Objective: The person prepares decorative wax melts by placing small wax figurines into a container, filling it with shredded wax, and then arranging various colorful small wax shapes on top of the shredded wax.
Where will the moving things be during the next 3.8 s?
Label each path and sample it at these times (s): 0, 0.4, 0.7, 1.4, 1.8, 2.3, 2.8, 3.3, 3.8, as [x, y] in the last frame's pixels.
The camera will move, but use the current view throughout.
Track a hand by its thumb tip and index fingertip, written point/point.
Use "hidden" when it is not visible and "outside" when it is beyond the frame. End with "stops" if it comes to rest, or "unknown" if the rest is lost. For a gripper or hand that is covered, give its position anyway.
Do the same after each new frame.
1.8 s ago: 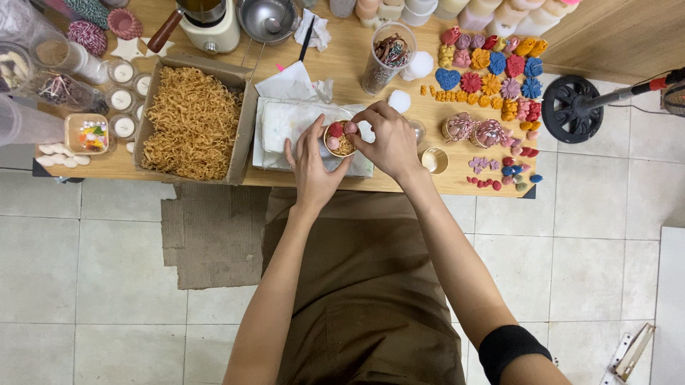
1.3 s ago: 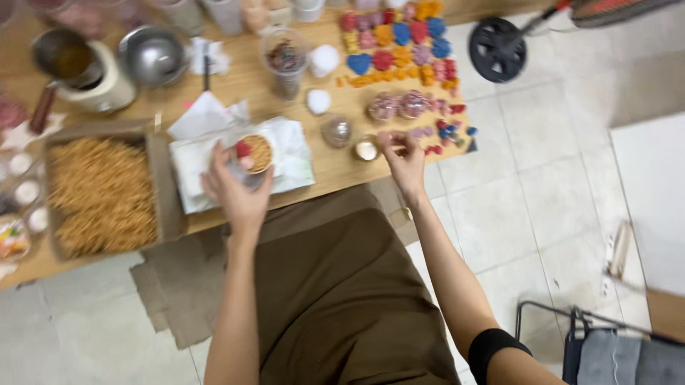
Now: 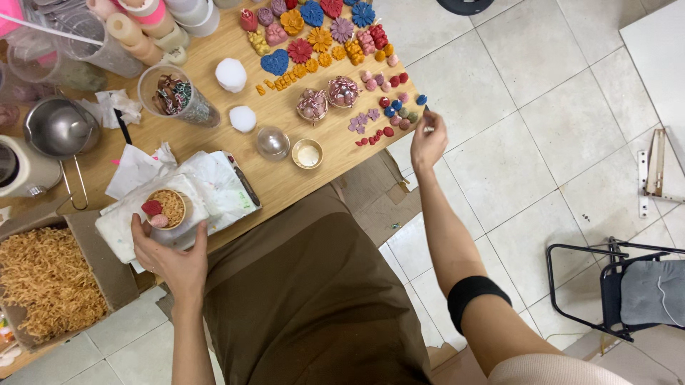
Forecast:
bright pink wax berry: hidden hidden hidden [168, 196] [155, 203] [153, 204] [142, 203] stops
left hand: [207, 224]/[132, 217] [204, 229]/[131, 220] [198, 228]/[123, 219] [181, 234]/[113, 218] [179, 236]/[125, 214] [180, 233]/[128, 211] [188, 227]/[117, 207] [187, 216]/[113, 197] [194, 219]/[111, 208]
right hand: [420, 121]/[424, 115] [409, 96]/[409, 92] [414, 99]/[418, 98] [165, 193]/[165, 187] [147, 203]/[144, 196] [144, 209]/[143, 204] [163, 192]/[163, 179] [374, 149]/[375, 140] [391, 88]/[396, 78]

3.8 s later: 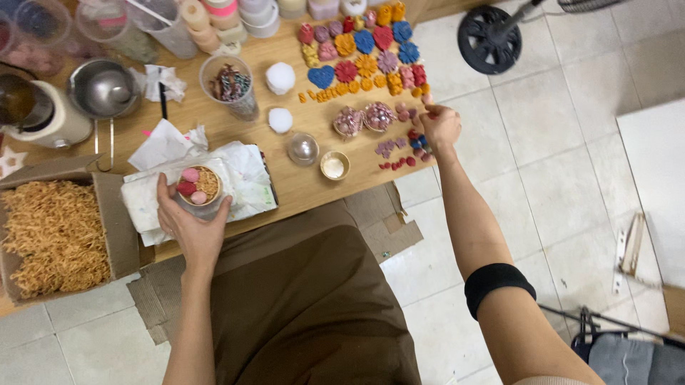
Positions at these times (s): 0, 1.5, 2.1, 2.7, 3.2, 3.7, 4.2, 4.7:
purple wax berry: hidden [181, 188] [189, 187] [191, 170] stops
left hand: [229, 201]/[159, 175] [210, 212]/[147, 182] [209, 212]/[171, 181] [212, 208]/[157, 175] [216, 200]/[159, 175] [225, 211]/[157, 195] [226, 218]/[175, 194] [220, 220]/[176, 193]
right hand: [423, 116]/[428, 108] [195, 179]/[192, 172] [200, 180]/[198, 171] [239, 164]/[239, 142] [369, 177]/[370, 165] [384, 181]/[387, 171] [374, 193]/[376, 183] [365, 195]/[368, 186]

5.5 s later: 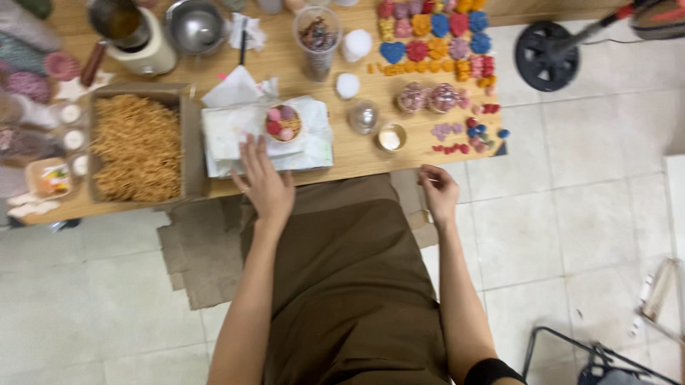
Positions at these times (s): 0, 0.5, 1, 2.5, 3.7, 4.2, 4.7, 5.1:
orange wax berry: [490, 81] [490, 81] [490, 81] [294, 123] [289, 120] [289, 120] [291, 118] [292, 114]
right hand: [422, 174]/[423, 167] [433, 153]/[434, 148] [474, 90]/[491, 70] [297, 132]/[298, 116] [316, 179]/[324, 157] [298, 145]/[306, 124] [284, 121]/[297, 111] [290, 115]/[300, 101]

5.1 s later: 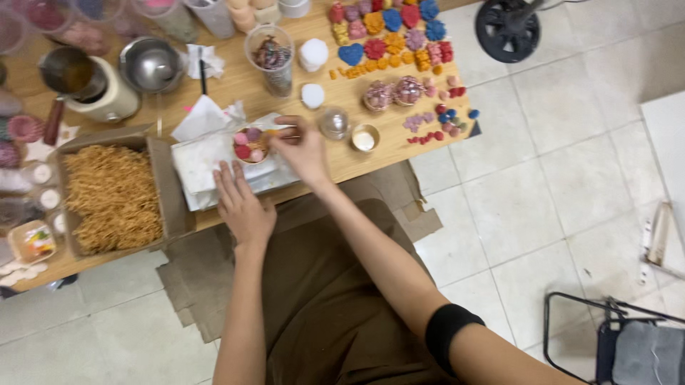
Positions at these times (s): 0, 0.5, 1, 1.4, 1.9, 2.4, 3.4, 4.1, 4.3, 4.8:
orange wax berry: [270, 136] [446, 114] [462, 98] [457, 98] [451, 98] stops
green wax berry: [462, 127] [462, 127] [462, 127] [462, 127] [462, 127] [472, 115] [236, 155] [266, 140] [362, 118] [460, 121]
left hand: [269, 199]/[234, 163] [264, 199]/[230, 159] [267, 201]/[233, 163] [267, 199]/[232, 164] [270, 200]/[233, 163] [268, 200]/[231, 163] [254, 204]/[225, 165] [254, 204]/[223, 166] [255, 202]/[221, 163] [257, 200]/[221, 160]
right hand: [267, 137]/[276, 120] [445, 118]/[455, 108] [457, 101]/[466, 89] [457, 95]/[466, 88] [469, 121]/[471, 115] [457, 125]/[462, 117] [262, 157]/[263, 137] [280, 144]/[284, 130] [366, 126]/[371, 116] [458, 122]/[463, 126]

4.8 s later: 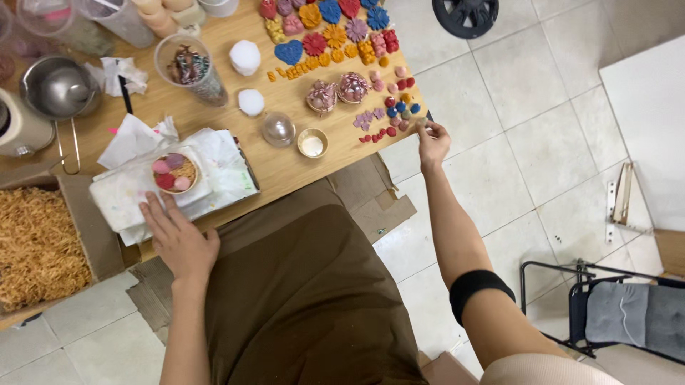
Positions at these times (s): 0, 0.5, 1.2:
right hand: [419, 123]/[425, 126] [416, 125]/[421, 114] [398, 131]/[407, 128]

